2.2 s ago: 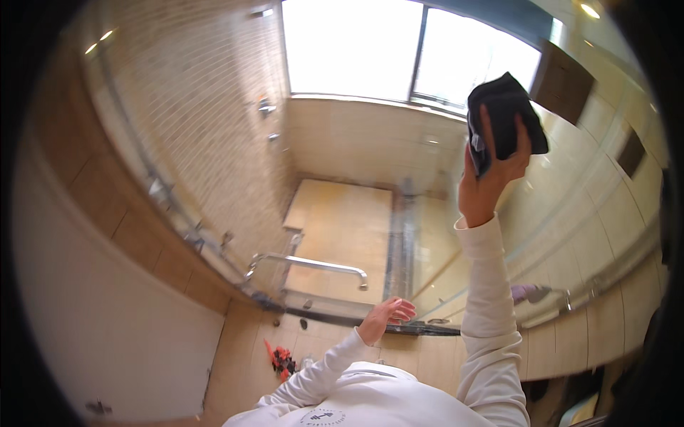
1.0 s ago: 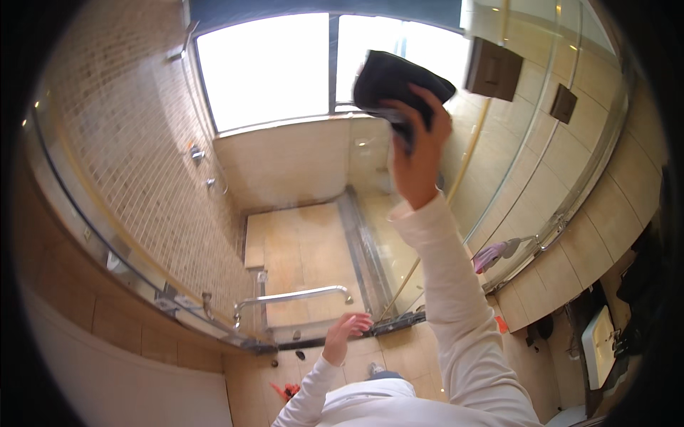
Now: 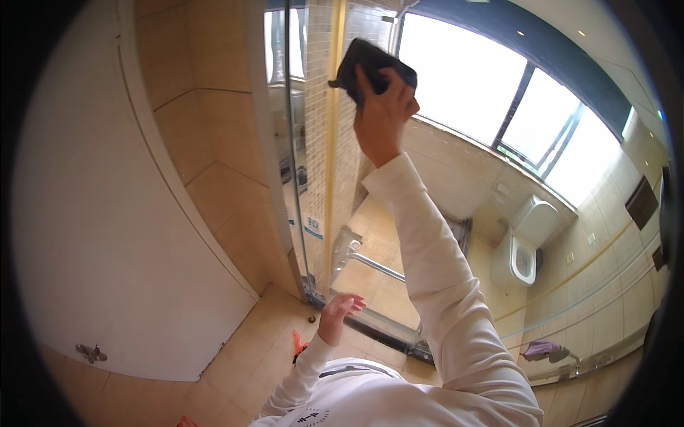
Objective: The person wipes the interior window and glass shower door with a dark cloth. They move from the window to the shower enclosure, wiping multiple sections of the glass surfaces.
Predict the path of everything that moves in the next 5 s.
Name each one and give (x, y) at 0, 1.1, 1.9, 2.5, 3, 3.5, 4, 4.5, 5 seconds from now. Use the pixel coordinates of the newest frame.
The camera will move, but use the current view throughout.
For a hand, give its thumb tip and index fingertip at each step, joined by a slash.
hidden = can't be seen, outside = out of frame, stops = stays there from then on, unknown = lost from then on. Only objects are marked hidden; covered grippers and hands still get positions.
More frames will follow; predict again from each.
dark grey cloth: (372, 73) (607, 242) (318, 102) (525, 163) (614, 243) (430, 93) (365, 132) (606, 222) (557, 223)
left hand: (351, 301)/(361, 298) (403, 252)/(407, 246) (310, 274)/(313, 261) (418, 286)/(422, 276) (445, 294)/(451, 293) (349, 289)/(359, 286) (338, 292)/(348, 292) (429, 317)/(435, 320) (423, 317)/(429, 319)
right hand: (369, 105)/(362, 73) (602, 244)/(610, 245) (313, 126)/(309, 109) (513, 181)/(523, 168) (609, 247)/(618, 239) (408, 126)/(400, 91) (372, 158)/(362, 142) (594, 240)/(605, 224) (558, 211)/(564, 207)

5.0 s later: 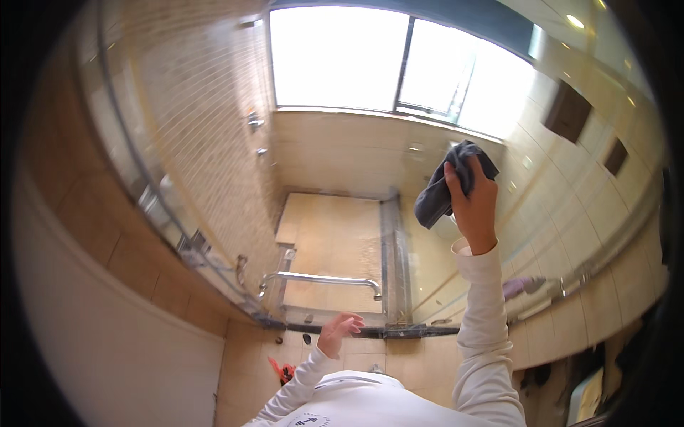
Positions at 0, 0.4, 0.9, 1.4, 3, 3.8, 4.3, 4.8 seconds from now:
dark grey cloth: (453, 179) (191, 141) (290, 189) (508, 206) (509, 116) (397, 144) (195, 185) (411, 138)
left hand: (349, 319)/(358, 317) (265, 329)/(274, 322) (283, 316)/(293, 311) (383, 311)/(391, 312) (355, 307)/(365, 306) (334, 315)/(331, 304) (249, 327)/(250, 317) (344, 311)/(350, 303)
right hand: (449, 165)/(457, 157) (184, 145)/(193, 131) (280, 196)/(285, 182) (496, 213)/(509, 194) (497, 128)/(505, 116) (381, 174)/(372, 150) (198, 200)/(188, 190) (385, 172)/(393, 145)

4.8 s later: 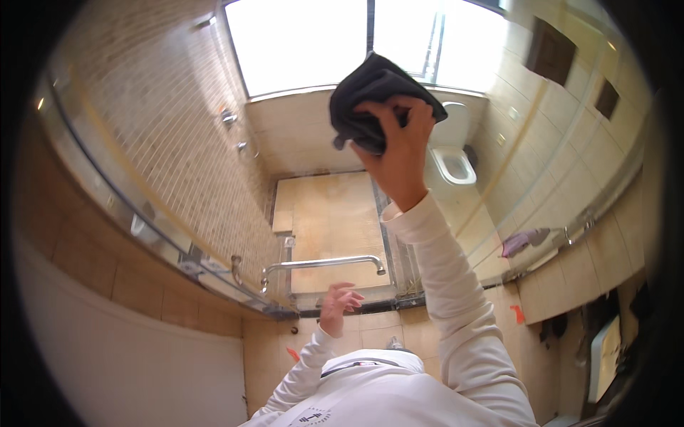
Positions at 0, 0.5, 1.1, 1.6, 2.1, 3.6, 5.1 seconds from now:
dark grey cloth: (382, 101) (477, 169) (234, 177) (143, 112) (417, 128) (343, 163) (289, 169)
left hand: (347, 294)/(351, 285) (391, 277)/(394, 270) (299, 318)/(298, 308) (260, 324)/(265, 316) (360, 294)/(368, 292) (335, 296)/(346, 295) (322, 303)/(334, 301)
right hand: (360, 143)/(362, 113) (464, 184)/(476, 163) (246, 206)/(225, 180) (147, 147)/(136, 130) (405, 150)/(415, 130) (329, 189)/(332, 163) (285, 196)/(274, 173)

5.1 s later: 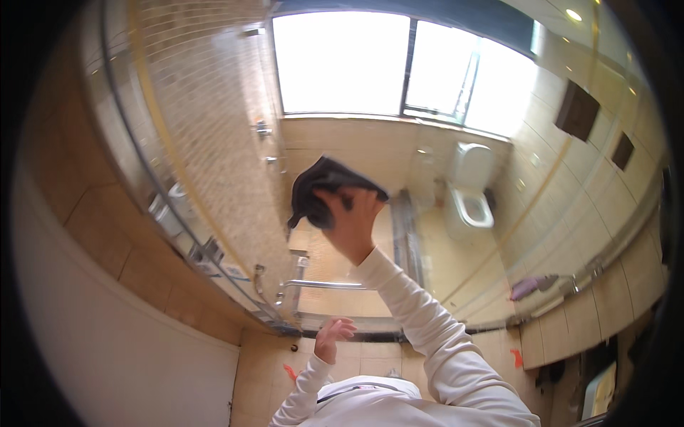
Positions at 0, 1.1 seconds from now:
dark grey cloth: (333, 190) (294, 98)
left hand: (338, 322)/(350, 323) (310, 317)/(336, 313)
right hand: (324, 215)/(320, 192) (282, 130)/(280, 101)

